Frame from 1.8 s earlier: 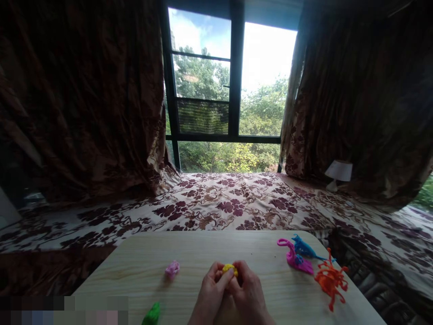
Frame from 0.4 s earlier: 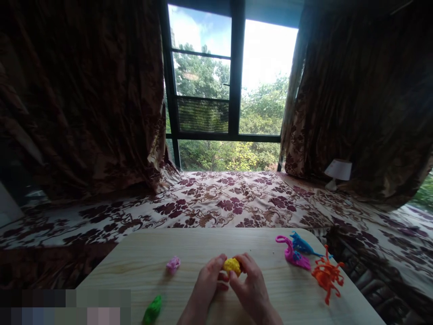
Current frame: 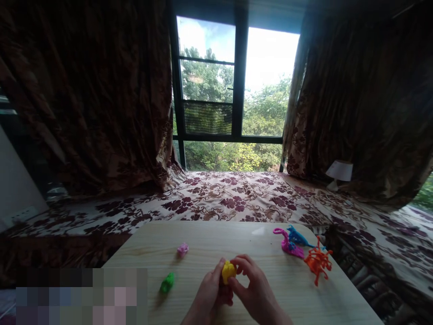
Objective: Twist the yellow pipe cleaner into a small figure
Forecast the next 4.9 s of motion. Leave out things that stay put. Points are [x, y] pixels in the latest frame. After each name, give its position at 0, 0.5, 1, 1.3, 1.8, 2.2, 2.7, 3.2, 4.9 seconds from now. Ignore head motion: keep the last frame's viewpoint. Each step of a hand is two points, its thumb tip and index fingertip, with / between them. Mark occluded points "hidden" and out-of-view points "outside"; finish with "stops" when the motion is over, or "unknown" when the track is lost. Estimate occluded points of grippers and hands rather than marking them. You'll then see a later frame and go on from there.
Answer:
yellow pipe cleaner: [229, 272] [230, 280] [217, 290] [228, 289] [233, 280] [236, 275] hidden hidden hidden
left hand: [224, 261]/[233, 274] [213, 268]/[228, 273] [211, 265]/[217, 281] [227, 261]/[226, 275] unknown
right hand: [237, 282]/[231, 268] [229, 285]/[229, 277] [217, 291]/[215, 285] [223, 279]/[223, 283] [234, 257]/[229, 270] [239, 264]/[240, 269] [228, 263]/[225, 255] [222, 249]/[223, 237] [247, 245]/[242, 237]

